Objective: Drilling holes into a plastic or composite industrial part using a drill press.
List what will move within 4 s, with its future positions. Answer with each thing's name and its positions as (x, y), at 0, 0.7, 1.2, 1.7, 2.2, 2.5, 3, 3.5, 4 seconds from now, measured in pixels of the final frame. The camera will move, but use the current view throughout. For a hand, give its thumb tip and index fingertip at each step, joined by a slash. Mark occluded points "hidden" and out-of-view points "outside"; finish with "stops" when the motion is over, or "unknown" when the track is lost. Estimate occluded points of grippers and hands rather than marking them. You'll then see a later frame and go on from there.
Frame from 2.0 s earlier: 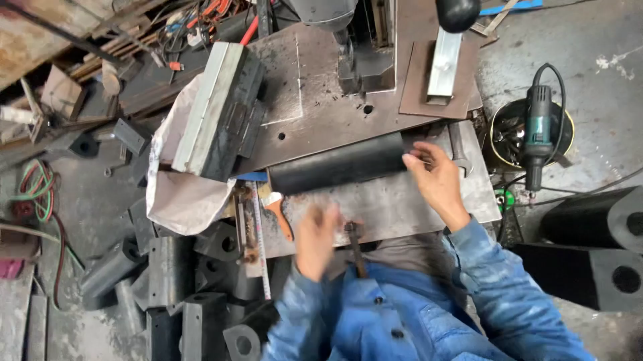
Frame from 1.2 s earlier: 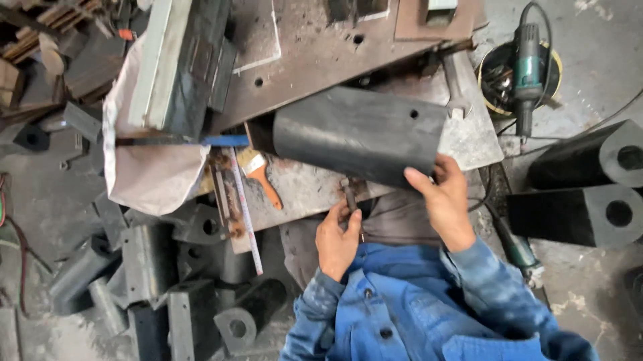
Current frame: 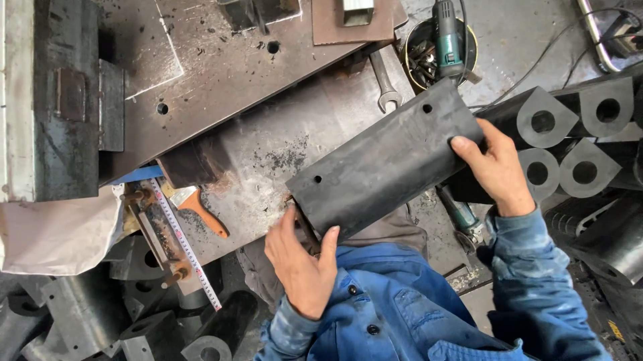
long black drilled rubber block: (385, 160) (392, 160) (388, 177) (386, 180) (386, 166) (373, 172) stops
white measuring tape strip: (185, 244) (185, 244) (170, 242) (185, 241) (228, 293) (338, 138) (383, 132) (387, 131) (389, 130)
left hand: (338, 228)/(293, 206) (238, 273)/(215, 267) (198, 281)/(184, 291) (214, 289)/(209, 287) outside (253, 254)/(256, 248) (272, 216)/(274, 211) (277, 216)/(274, 215) (277, 214)/(273, 212)
right hand: (455, 141)/(459, 124) (314, 249)/(298, 237) (325, 207)/(320, 194) (317, 199)/(324, 197) (324, 179)/(328, 178) (477, 86)/(482, 65) (464, 80)/(480, 54) (459, 82)/(473, 64) (462, 84)/(476, 65)

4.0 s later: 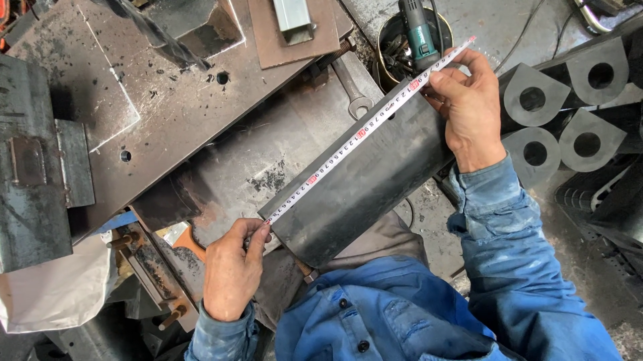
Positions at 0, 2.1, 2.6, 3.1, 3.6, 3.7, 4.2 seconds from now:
white measuring tape strip: (368, 130) (351, 136) (349, 137) (350, 136) (342, 140) (341, 141) (350, 137)
left hand: (265, 228)/(261, 227) (244, 230)/(245, 226) stops
right hand: (435, 76)/(447, 55) (444, 66)/(439, 68) (443, 63)/(436, 65) (442, 66)/(435, 63) (433, 72)/(431, 71) (431, 71)/(429, 69) (424, 84)/(432, 70)

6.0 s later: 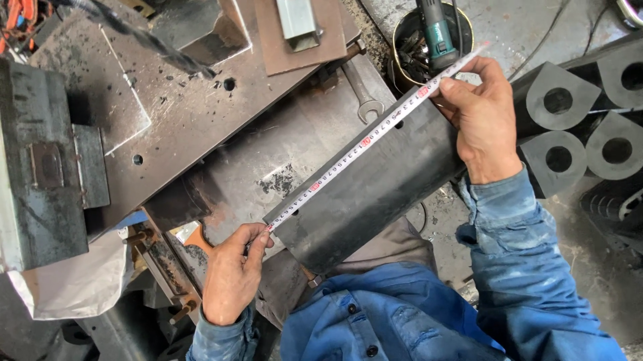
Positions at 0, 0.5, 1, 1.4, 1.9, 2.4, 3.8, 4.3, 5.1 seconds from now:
white measuring tape strip: (374, 135) (371, 130) (385, 117) (392, 107) (318, 159) (336, 163) stops
left hand: (264, 235)/(266, 231) (264, 236)/(266, 230) (271, 234)/(271, 230) (268, 230)/(267, 225) (251, 235)/(251, 230) (254, 235)/(254, 233) (256, 237)/(256, 234) (259, 237)/(260, 232) (258, 235)/(261, 231)

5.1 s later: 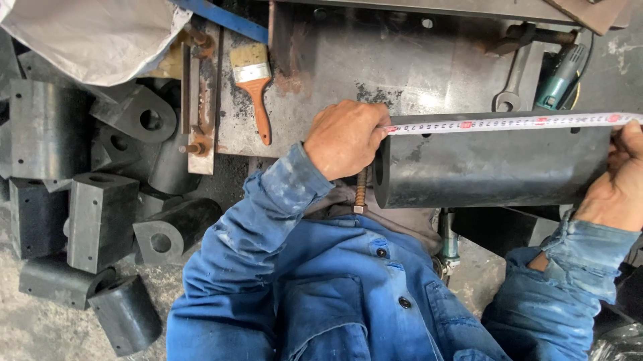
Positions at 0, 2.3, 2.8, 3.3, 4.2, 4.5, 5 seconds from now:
long black drilled rubber block: (492, 162) (492, 162) (512, 154) (501, 164) (453, 177) (439, 180) (459, 184)
white measuring tape strip: (514, 123) (233, 128) (248, 124) (268, 151) stops
green electric die grinder: (561, 78) (561, 78) (561, 78) (561, 78) (561, 78) (561, 78) (565, 116)
left hand: (385, 130)/(382, 130) (248, 226)/(251, 226) (280, 182)/(253, 172) (449, 191)/(421, 146) (507, 186)/(510, 147) (514, 171)/(504, 132) (514, 163)/(510, 141)

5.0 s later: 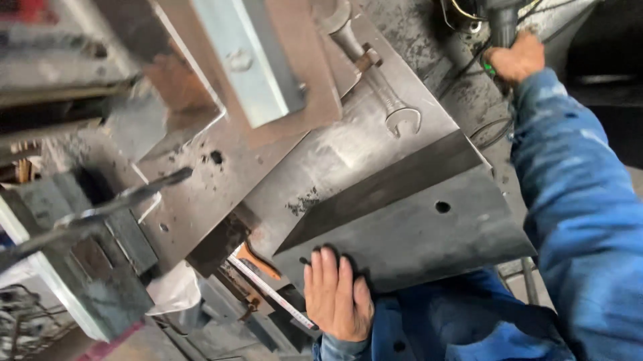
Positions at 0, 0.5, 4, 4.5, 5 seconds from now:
long black drilled rubber block: (407, 223) (383, 246) (388, 309) stops
green electric die grinder: (502, 18) (619, 170) (285, 232) (286, 229) (255, 291)
left hand: (357, 276)/(341, 259) (361, 314)/(341, 310) unknown
right hand: (489, 58)/(507, 48) (607, 159)/(607, 160) (284, 318)/(271, 288) (287, 312)/(270, 288) (282, 322)/(269, 290)

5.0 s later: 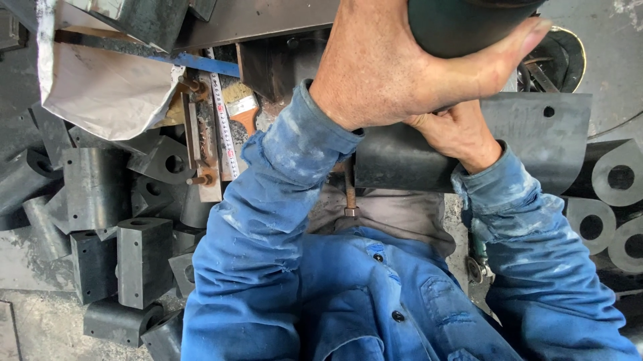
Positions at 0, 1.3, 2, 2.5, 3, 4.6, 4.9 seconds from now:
green electric die grinder: (467, 25) (470, 19) outside outside outside outside outside
left hand: (525, 63)/(512, 3) (529, 50)/outside outside outside outside unknown
right hand: (400, 114)/(401, 80) (400, 115)/(402, 81) (584, 110)/(615, 81) (552, 121)/(581, 97) (547, 122)/(575, 101) (550, 120)/(574, 101) (547, 123)/(566, 107)

